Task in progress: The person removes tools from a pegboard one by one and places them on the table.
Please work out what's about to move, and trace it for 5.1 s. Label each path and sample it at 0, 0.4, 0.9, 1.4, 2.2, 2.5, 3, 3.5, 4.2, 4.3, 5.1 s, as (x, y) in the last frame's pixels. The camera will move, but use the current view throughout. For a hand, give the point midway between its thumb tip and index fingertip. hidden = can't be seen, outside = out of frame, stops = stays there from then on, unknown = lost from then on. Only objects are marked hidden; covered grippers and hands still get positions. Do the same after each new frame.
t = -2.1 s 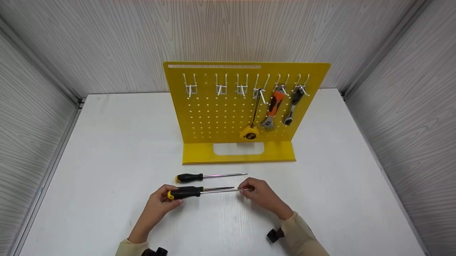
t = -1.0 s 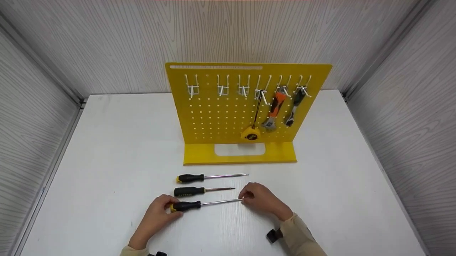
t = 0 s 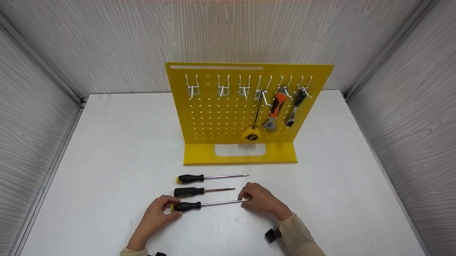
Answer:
black and yellow screwdriver: (200, 206) (199, 205) (217, 206) stops
yellow tape measure with strap: (251, 135) (251, 135) (251, 135) (251, 135) (251, 135) (251, 135) (251, 135) (251, 135) (250, 137) (249, 137) (249, 145)
left hand: (179, 204) (179, 202) (168, 178) (183, 151) (216, 114) (228, 108) (249, 106) (257, 103) (257, 111) stops
right hand: (238, 199) (237, 198) (239, 188) (246, 171) (256, 143) (256, 140) (255, 136) (254, 133) (250, 136) (249, 135) (249, 142)

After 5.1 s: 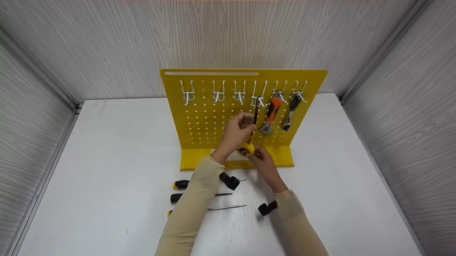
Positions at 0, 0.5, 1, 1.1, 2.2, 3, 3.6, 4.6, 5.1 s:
yellow tape measure with strap: (246, 149) (245, 154) (252, 156) (253, 157) (273, 164) (283, 173) (295, 174) (299, 177) (296, 177)
left hand: (253, 118) (254, 119) (257, 119) (258, 119) (265, 134) (250, 148) (245, 162) (247, 175) (246, 180)
right hand: (245, 146) (246, 150) (253, 152) (254, 151) (275, 156) (283, 163) (296, 163) stops

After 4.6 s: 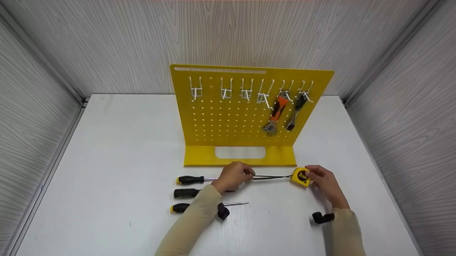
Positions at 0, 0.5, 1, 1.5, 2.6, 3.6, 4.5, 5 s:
left hand: (250, 173) (249, 178) (247, 180) (245, 178) (251, 145) (263, 114) (274, 110) (271, 112)
right hand: (302, 165) (299, 166) (297, 170) (297, 170) (299, 148) (271, 136) (272, 133) (269, 141)

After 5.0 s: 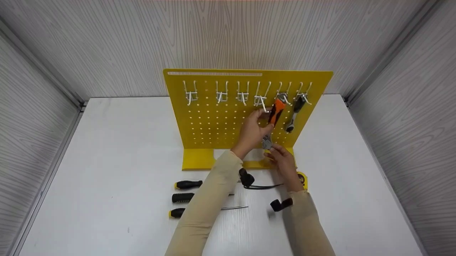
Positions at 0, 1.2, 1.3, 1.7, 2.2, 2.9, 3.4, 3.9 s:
orange-handled adjustable wrench: (274, 119) (277, 127) (277, 127) (277, 128) (280, 131) (283, 136) (276, 143) (270, 151)
left hand: (269, 114) (273, 120) (273, 121) (274, 122) (276, 125) (278, 132) (270, 138) (261, 142)
right hand: (268, 143) (273, 154) (273, 155) (273, 156) (274, 157) (278, 162) (285, 167) (288, 169)

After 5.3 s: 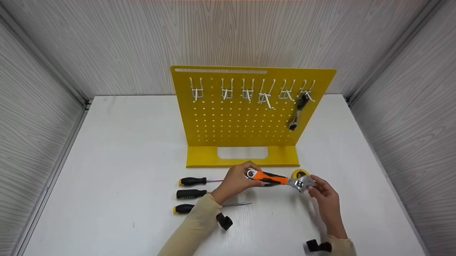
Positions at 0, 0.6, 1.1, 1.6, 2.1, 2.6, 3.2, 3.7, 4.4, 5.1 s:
orange-handled adjustable wrench: (279, 180) (286, 192) (286, 197) stops
left hand: (260, 175) (265, 190) (265, 197) (265, 198) (265, 198) (265, 198) (264, 199) (265, 196) (263, 164) (283, 122)
right hand: (307, 178) (312, 183) (311, 188) (311, 188) (312, 190) (311, 190) (311, 188) (312, 189) (313, 175) (308, 143)

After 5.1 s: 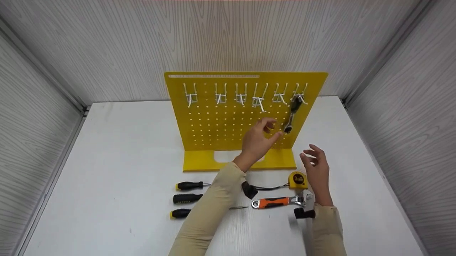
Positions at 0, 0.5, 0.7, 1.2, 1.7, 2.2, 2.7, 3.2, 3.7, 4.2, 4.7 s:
black-handled ratchet wrench: (293, 114) (293, 114) (293, 114) (293, 114) (293, 115) (294, 122) (297, 126) (301, 129) (296, 150) (285, 175) (278, 201)
left hand: (277, 125) (276, 113) (279, 111) (291, 107) (291, 108) (292, 110) (295, 113) (299, 117) (294, 140) (278, 165) (266, 192)
right hand: (302, 146) (291, 132) (286, 127) (283, 125) (282, 127) (284, 136) (286, 140) (292, 144) (290, 160) (285, 180) (284, 203)

